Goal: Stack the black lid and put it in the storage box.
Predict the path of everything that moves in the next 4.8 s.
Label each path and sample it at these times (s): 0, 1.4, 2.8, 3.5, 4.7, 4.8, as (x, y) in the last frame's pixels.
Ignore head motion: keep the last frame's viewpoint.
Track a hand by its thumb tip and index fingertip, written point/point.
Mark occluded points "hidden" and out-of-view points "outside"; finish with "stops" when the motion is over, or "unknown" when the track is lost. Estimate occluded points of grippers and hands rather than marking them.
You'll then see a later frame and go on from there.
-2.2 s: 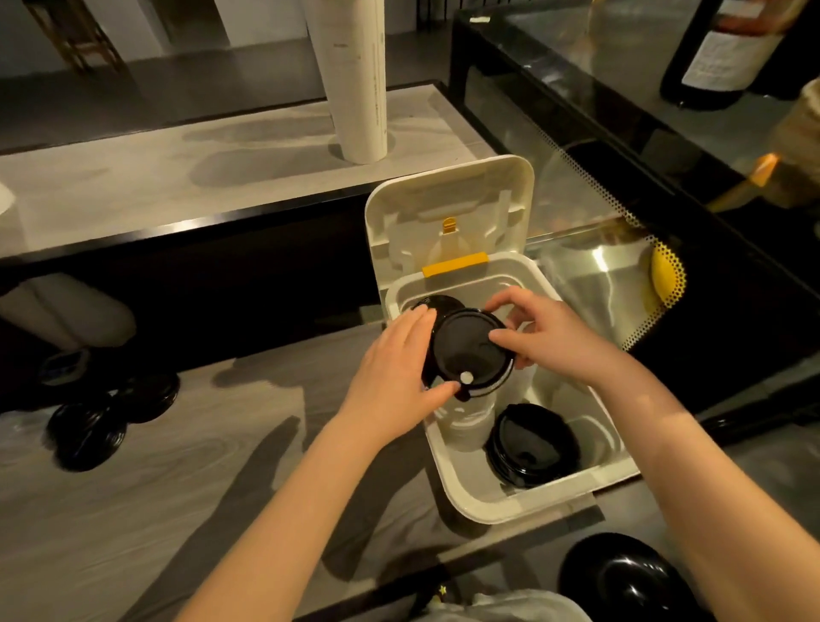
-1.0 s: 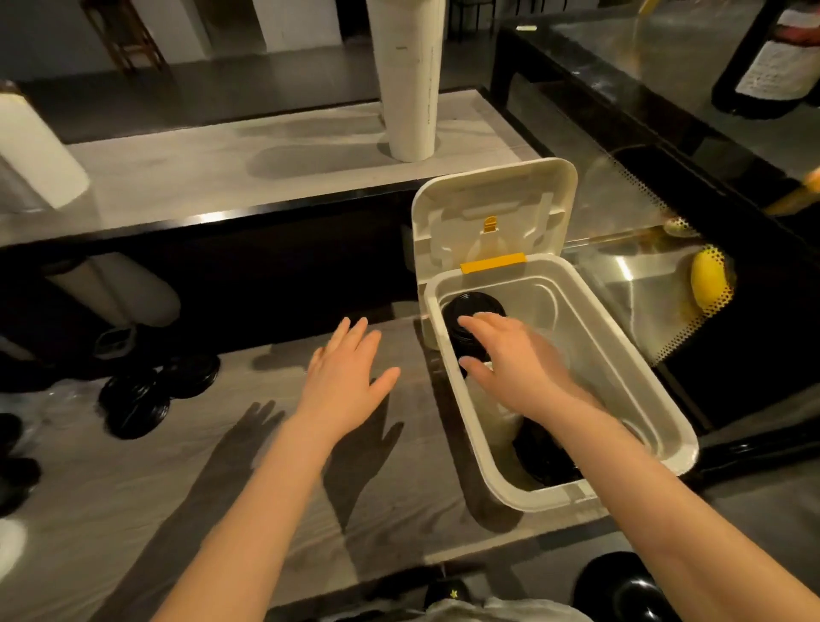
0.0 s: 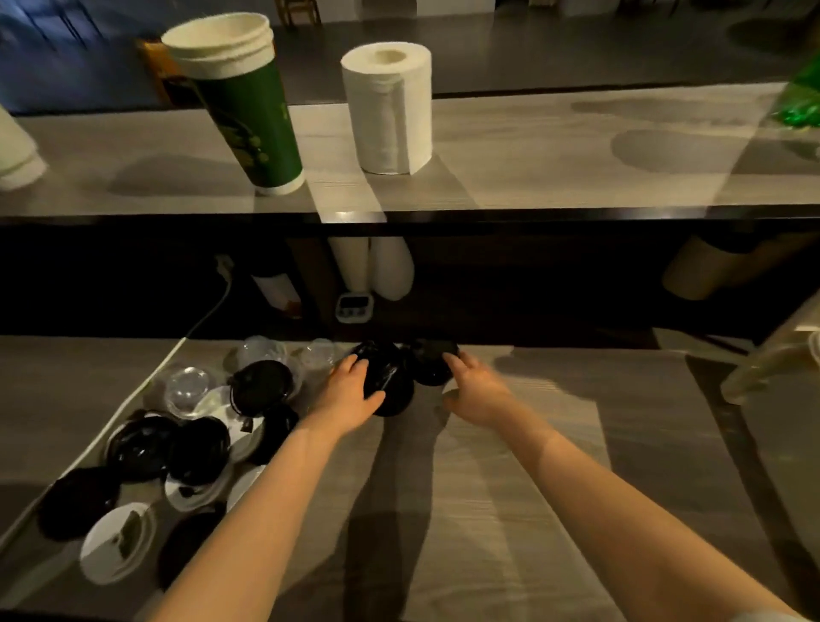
black lid: (383, 372) (403, 362) outside outside outside outside
black lid: (433, 360) (519, 365) outside outside outside outside
left hand: (382, 389)/(362, 353) (425, 381)/(384, 323) outside outside outside outside/(797, 370)
right hand: (445, 392)/(445, 347) (498, 386)/(526, 341) outside outside outside outside

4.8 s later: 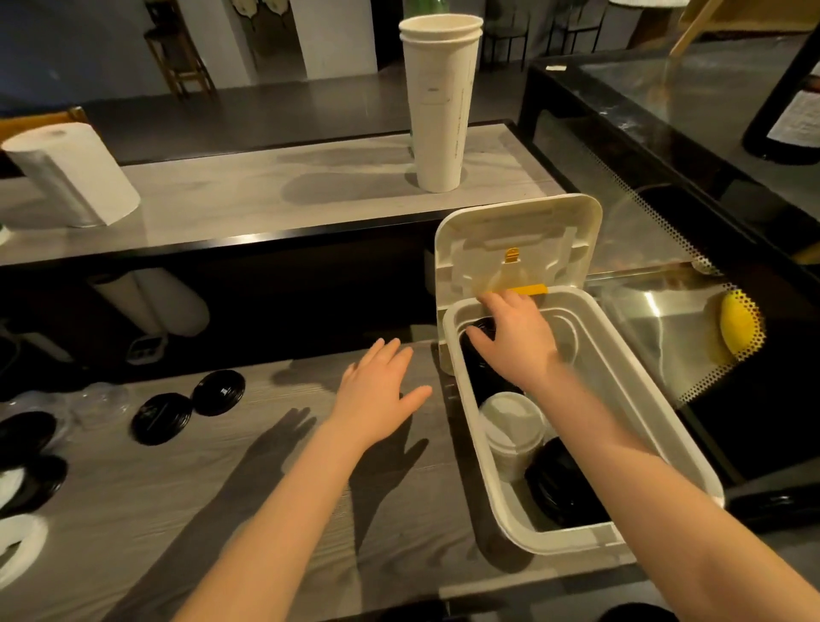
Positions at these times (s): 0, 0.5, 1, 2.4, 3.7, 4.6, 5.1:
black lid: (161, 418) (161, 418) (156, 416) (104, 430) (83, 455) (142, 400) (390, 358)
black lid: (218, 392) (218, 392) (213, 391) (118, 424) (92, 449) (151, 396) (392, 354)
black lid: outside outside outside outside outside (59, 409) (313, 363)
left hand: (429, 381)/(409, 336) (241, 417)/(226, 384) (144, 435)/(129, 412) (105, 454)/(77, 396) outside (57, 426)/(11, 384) (318, 387)/(288, 322)
right hand: (470, 323)/(479, 297) (282, 397)/(290, 362) (215, 410)/(230, 387) (99, 434)/(102, 398) (80, 445)/(101, 432) (150, 393)/(164, 369) (403, 356)/(417, 330)

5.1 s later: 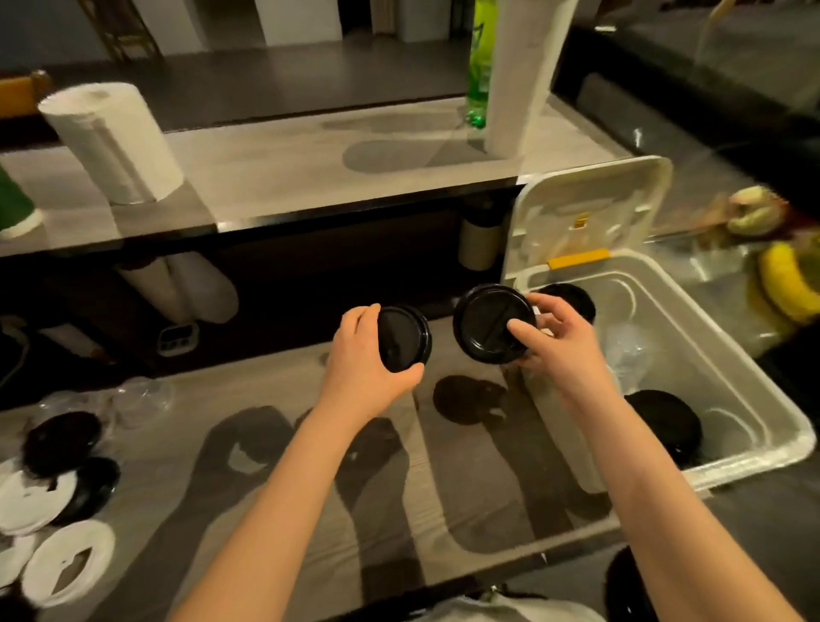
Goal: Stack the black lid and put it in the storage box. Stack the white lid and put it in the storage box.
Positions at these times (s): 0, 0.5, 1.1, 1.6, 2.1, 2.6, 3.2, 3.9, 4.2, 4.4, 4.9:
black lid: (493, 327) (577, 290) (576, 309) (576, 309) (576, 309) (576, 309) hidden hidden hidden hidden hidden
black lid: (493, 323) (577, 284) (570, 302) stops
black lid: (400, 339) (495, 319) (569, 316) (658, 365) (674, 423) (654, 429) stops
white lid: (67, 562) (67, 562) (67, 562) (67, 562) (67, 562) (67, 562) (67, 562) (67, 562) (61, 566) (71, 564) (95, 492)
left hand: (422, 361)/(377, 297) (508, 341)/(458, 282) (577, 341)/(527, 261) (620, 379)/(580, 315) (605, 376)/(570, 327) (557, 356)/(531, 317) (280, 440)/(246, 410) (27, 617)/outside outside outside (25, 597)/outside
right hand: (508, 324)/(517, 298) (579, 274)/(585, 278) (610, 287)/(606, 269) (667, 354)/(654, 339) (677, 401)/(679, 402) (616, 350)/(606, 322) (345, 408)/(337, 367) (86, 557)/(84, 502) (40, 620)/(42, 524) (53, 612)/(58, 522) (68, 545)/(89, 449)

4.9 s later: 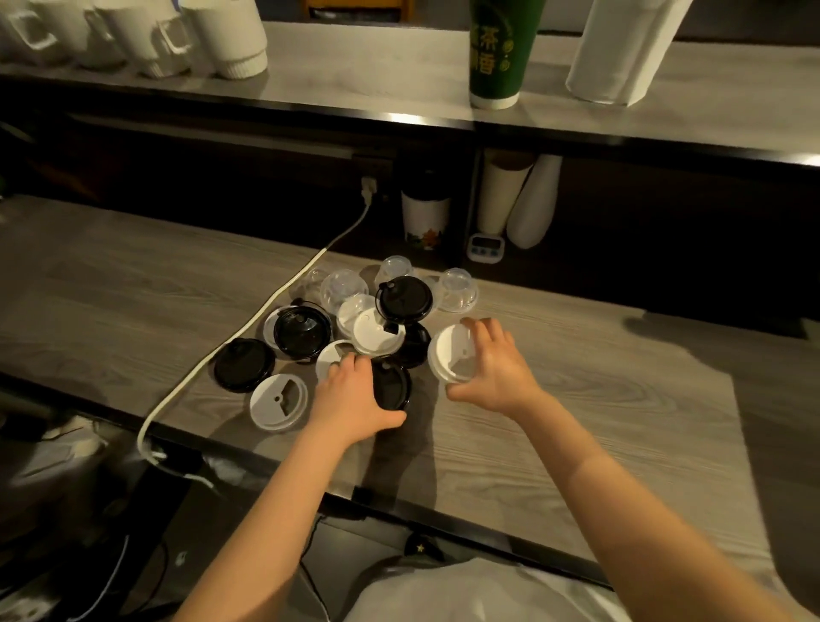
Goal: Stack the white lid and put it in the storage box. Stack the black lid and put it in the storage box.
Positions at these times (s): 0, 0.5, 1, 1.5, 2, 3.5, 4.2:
black lid: (387, 386) (692, 333) outside outside outside outside outside
white lid: (455, 354) (757, 341) outside outside outside hidden hidden
left hand: (405, 409)/(368, 353) (651, 366)/(607, 287) outside outside outside outside (550, 351)/(519, 309)
right hand: (444, 387)/(462, 317) (738, 375)/(795, 300) outside outside outside outside (613, 359)/(607, 316)

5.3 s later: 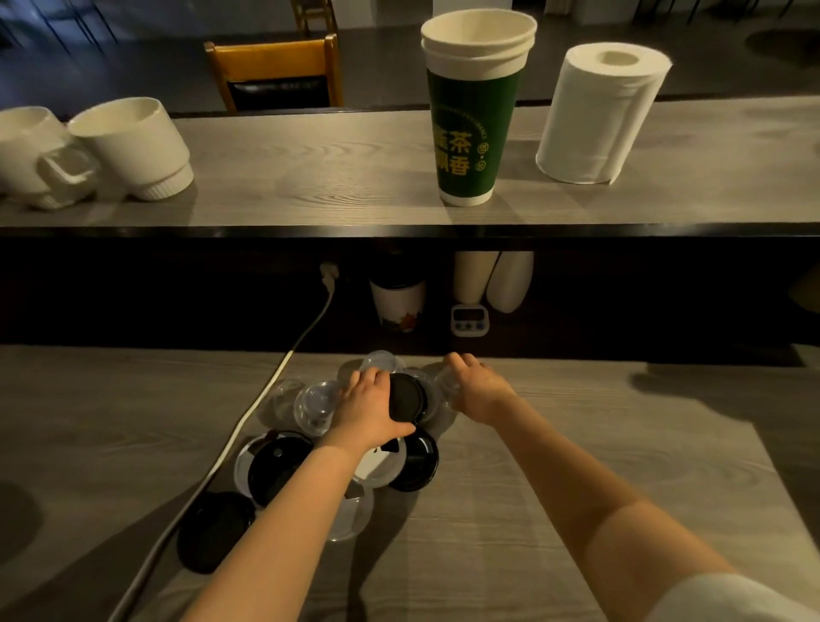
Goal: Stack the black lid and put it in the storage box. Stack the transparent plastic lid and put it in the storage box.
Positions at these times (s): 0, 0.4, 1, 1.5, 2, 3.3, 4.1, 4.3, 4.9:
black lid: (401, 398) (411, 383) (633, 380) outside outside outside outside outside hidden
transparent plastic lid: (451, 382) (486, 378) (773, 399) outside outside outside outside outside hidden
left hand: (414, 421)/(386, 368) (429, 409)/(392, 349) (678, 419)/(610, 327) outside outside outside outside (813, 463)/(749, 401) (444, 465)/(416, 425)
right hand: (454, 403)/(447, 358) (475, 398)/(481, 346) (740, 417)/(771, 349) outside outside outside outside outside (523, 465)/(503, 420)

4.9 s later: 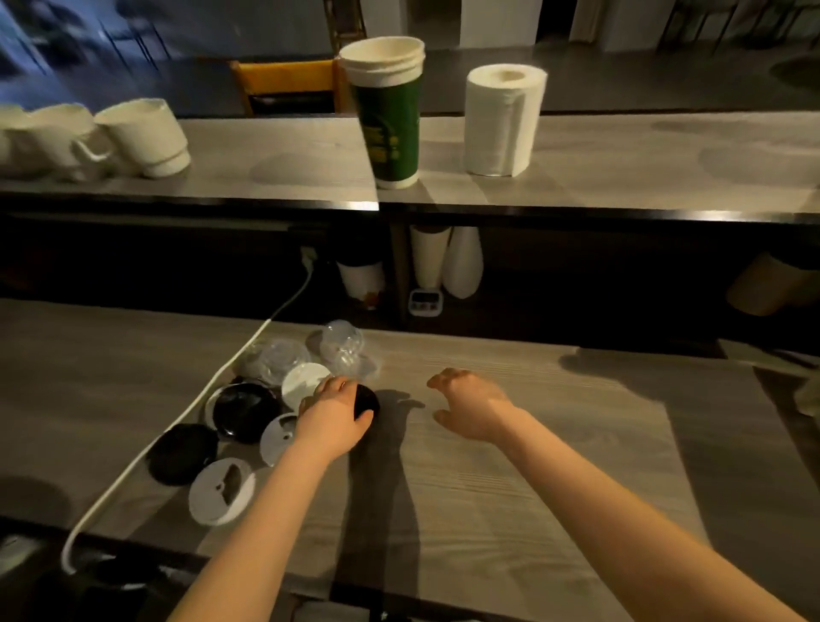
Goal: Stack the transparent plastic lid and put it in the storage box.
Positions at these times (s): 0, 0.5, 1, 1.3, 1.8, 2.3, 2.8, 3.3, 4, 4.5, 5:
transparent plastic lid: (282, 360) (291, 358) (308, 331) (334, 325) (324, 331) (266, 325) (274, 325) (290, 343) (280, 335) (275, 337) (293, 318)
transparent plastic lid: (341, 342) (341, 342) (361, 305) (343, 321) (335, 331) (272, 326) (282, 327) (299, 344) (288, 336) (283, 339) (303, 320)
transparent plastic lid: (360, 363) (360, 363) (360, 363) (357, 358) (351, 350) (346, 342) (362, 342) (320, 330) (292, 335) (286, 338) (306, 319)
transparent plastic lid: hidden hidden hidden hidden hidden (273, 318) (273, 318) (301, 330) (334, 345) (333, 347) (300, 311)
left hand: (369, 405)/(353, 375) (297, 372)/(280, 328) (315, 345)/(296, 303) (337, 350)/(314, 297) (321, 332)/(317, 307) (266, 324)/(248, 301) (275, 319)/(259, 300) (284, 325)/(294, 322) (279, 325)/(269, 311) (274, 325)/(256, 314) (288, 302)/(278, 293)
right hand: (434, 409)/(425, 374) (380, 377)/(361, 352) (352, 303)/(354, 308) (336, 289)/(335, 300) (341, 293)/(332, 309) (340, 334)/(346, 302) (346, 343)/(349, 309) (306, 341)/(312, 297) (360, 340)/(351, 306) (343, 362)/(341, 359) (317, 301)/(308, 301)

